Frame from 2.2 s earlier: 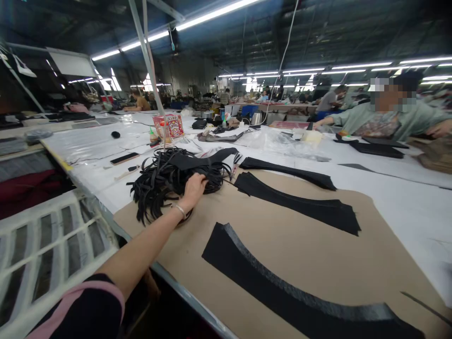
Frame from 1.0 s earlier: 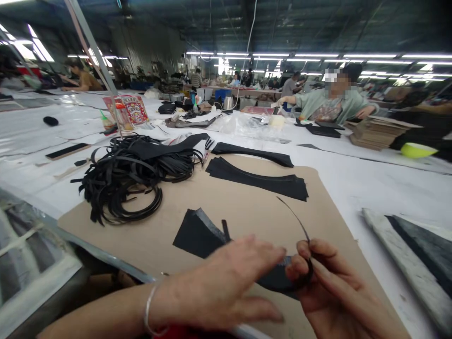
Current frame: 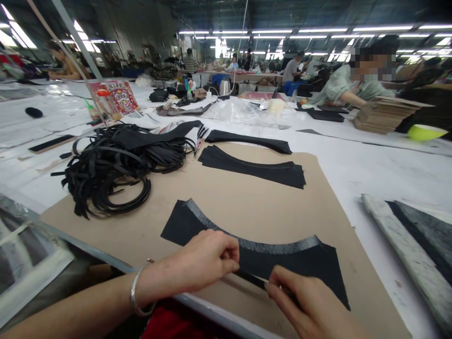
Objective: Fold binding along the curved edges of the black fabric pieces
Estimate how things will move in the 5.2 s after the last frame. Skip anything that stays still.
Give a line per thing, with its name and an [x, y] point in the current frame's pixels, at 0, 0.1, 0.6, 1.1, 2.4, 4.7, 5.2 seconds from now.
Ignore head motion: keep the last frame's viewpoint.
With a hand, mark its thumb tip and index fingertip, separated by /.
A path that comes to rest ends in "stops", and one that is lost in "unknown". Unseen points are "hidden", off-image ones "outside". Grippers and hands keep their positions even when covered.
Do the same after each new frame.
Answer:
thin black binding strip: [252, 277] [249, 256] [244, 246] [244, 250] [233, 243] hidden hidden
left hand: [233, 265]/[234, 272] [232, 250]/[233, 256] [226, 237]/[230, 242] [226, 241]/[229, 244] [226, 238]/[219, 241] [62, 317]/[60, 319] [120, 216]/[123, 211]

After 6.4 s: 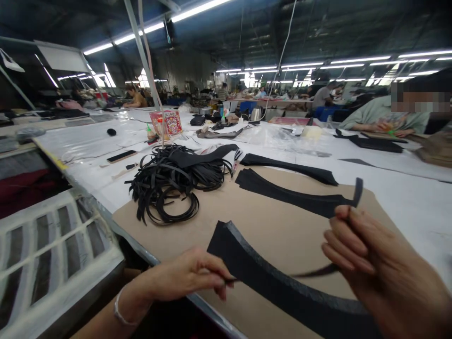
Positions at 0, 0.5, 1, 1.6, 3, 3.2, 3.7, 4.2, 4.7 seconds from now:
thin black binding strip: [311, 274] outside outside [317, 322] [295, 288] [295, 289] [295, 289] [295, 289] [310, 298]
left hand: [226, 285]/[230, 295] outside outside [296, 302]/[295, 307] [277, 275]/[274, 279] [278, 277]/[274, 279] [279, 276]/[274, 279] [278, 275]/[275, 277] [294, 304]/[316, 317]

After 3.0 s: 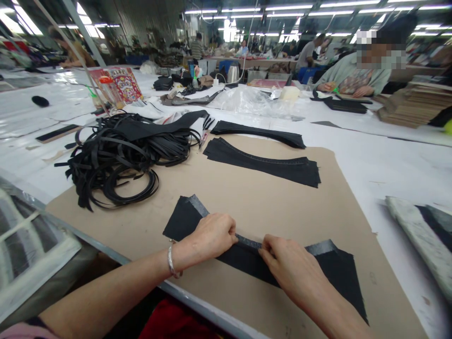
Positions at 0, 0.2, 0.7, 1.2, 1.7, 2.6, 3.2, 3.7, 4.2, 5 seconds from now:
thin black binding strip: [249, 247] [249, 247] [249, 247] [249, 247] [261, 253] stops
left hand: [233, 238]/[231, 242] [235, 239]/[231, 242] [235, 239]/[231, 242] [234, 238]/[232, 240] [245, 261]/[263, 267] [247, 263]/[272, 258] [246, 262]/[279, 260] [247, 263]/[279, 259] [248, 263]/[279, 259] [254, 272]/[280, 260]
right hand: [267, 247]/[268, 260] [266, 247]/[268, 261] [267, 247]/[267, 259] [267, 250]/[269, 250] [270, 252]/[275, 247] [303, 255]/[306, 264] [326, 257]/[330, 257] [330, 255]/[330, 258] stops

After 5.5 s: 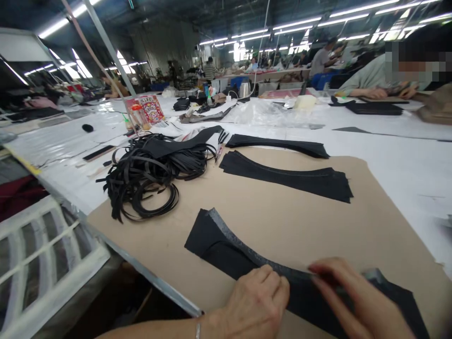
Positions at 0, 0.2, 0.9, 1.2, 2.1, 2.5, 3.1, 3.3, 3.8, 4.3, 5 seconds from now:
thin black binding strip: [295, 282] [271, 276] [266, 270] [265, 269] [274, 273] [280, 275] [283, 276] [283, 277] [271, 270] [266, 265] [262, 263]
left hand: [282, 307]/[288, 287] [252, 281]/[267, 275] [228, 240]/[231, 238] [230, 238]/[229, 239] [223, 237]/[227, 241] [224, 238]/[227, 242] [222, 231]/[224, 233] [224, 231]/[223, 232] [223, 230]/[219, 223] [213, 220]/[214, 217] [212, 218]/[214, 215]

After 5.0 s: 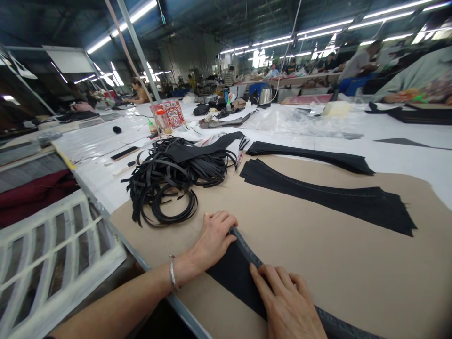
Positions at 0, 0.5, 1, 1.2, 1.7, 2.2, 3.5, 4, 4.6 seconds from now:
curved black fabric piece: [318, 322] [318, 322] [294, 315] [284, 316] [294, 312] [292, 309] [251, 300] [280, 318] outside
thin black binding strip: [300, 303] [299, 303] [294, 301] [291, 300] [289, 296] [287, 294] hidden [285, 296] [317, 320]
left hand: [235, 234]/[237, 231] [227, 235]/[237, 237] [231, 233]/[239, 231] [232, 234]/[235, 232] [231, 233]/[235, 235] [224, 227]/[234, 238] [215, 244]/[229, 237] [214, 238]/[226, 241] [241, 251]/[254, 264]
right hand: [270, 296]/[252, 268] [269, 290]/[251, 266] [244, 246]/[246, 239] [244, 246]/[243, 244] [246, 248]/[238, 245] [247, 258]/[235, 249] [235, 249]/[227, 229] [243, 255]/[242, 239] [265, 275]/[257, 271]

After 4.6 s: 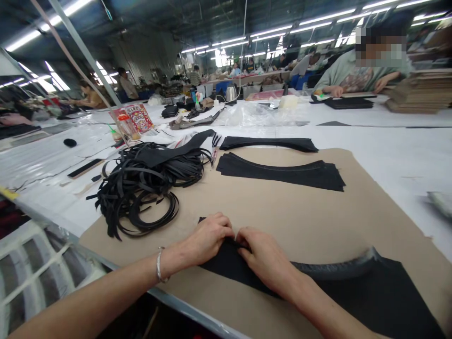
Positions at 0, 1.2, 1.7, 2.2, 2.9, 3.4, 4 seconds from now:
curved black fabric piece: [290, 290] [290, 290] [294, 293] [296, 296] [299, 308] [305, 314] [314, 321]
thin black binding strip: [286, 268] [289, 272] [293, 274] [298, 277] [292, 286] [297, 289] [309, 297]
left hand: [224, 234]/[236, 242] [227, 254]/[247, 249] [232, 261]/[259, 260] [270, 289]/[280, 264] [273, 284]/[285, 271] [277, 281]/[294, 288] [284, 302]/[305, 289]
right hand: [246, 248]/[239, 247] [272, 266]/[263, 271] [283, 271]/[277, 279] [283, 272]/[278, 279] [302, 290]/[299, 290] [311, 294]/[306, 296] [326, 301]/[323, 313]

